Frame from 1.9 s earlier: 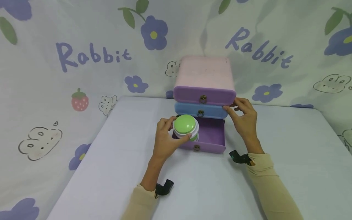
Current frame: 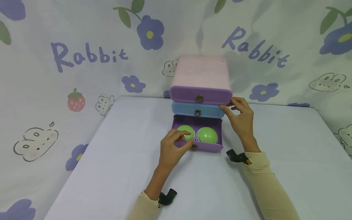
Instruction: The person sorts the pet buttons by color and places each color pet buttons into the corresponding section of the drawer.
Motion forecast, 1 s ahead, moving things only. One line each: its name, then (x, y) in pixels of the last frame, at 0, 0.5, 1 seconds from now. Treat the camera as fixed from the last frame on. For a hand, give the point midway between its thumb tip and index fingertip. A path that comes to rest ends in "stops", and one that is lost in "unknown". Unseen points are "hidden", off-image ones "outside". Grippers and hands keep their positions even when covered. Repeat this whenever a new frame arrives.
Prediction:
left hand: (186, 139) (188, 151) (188, 143)

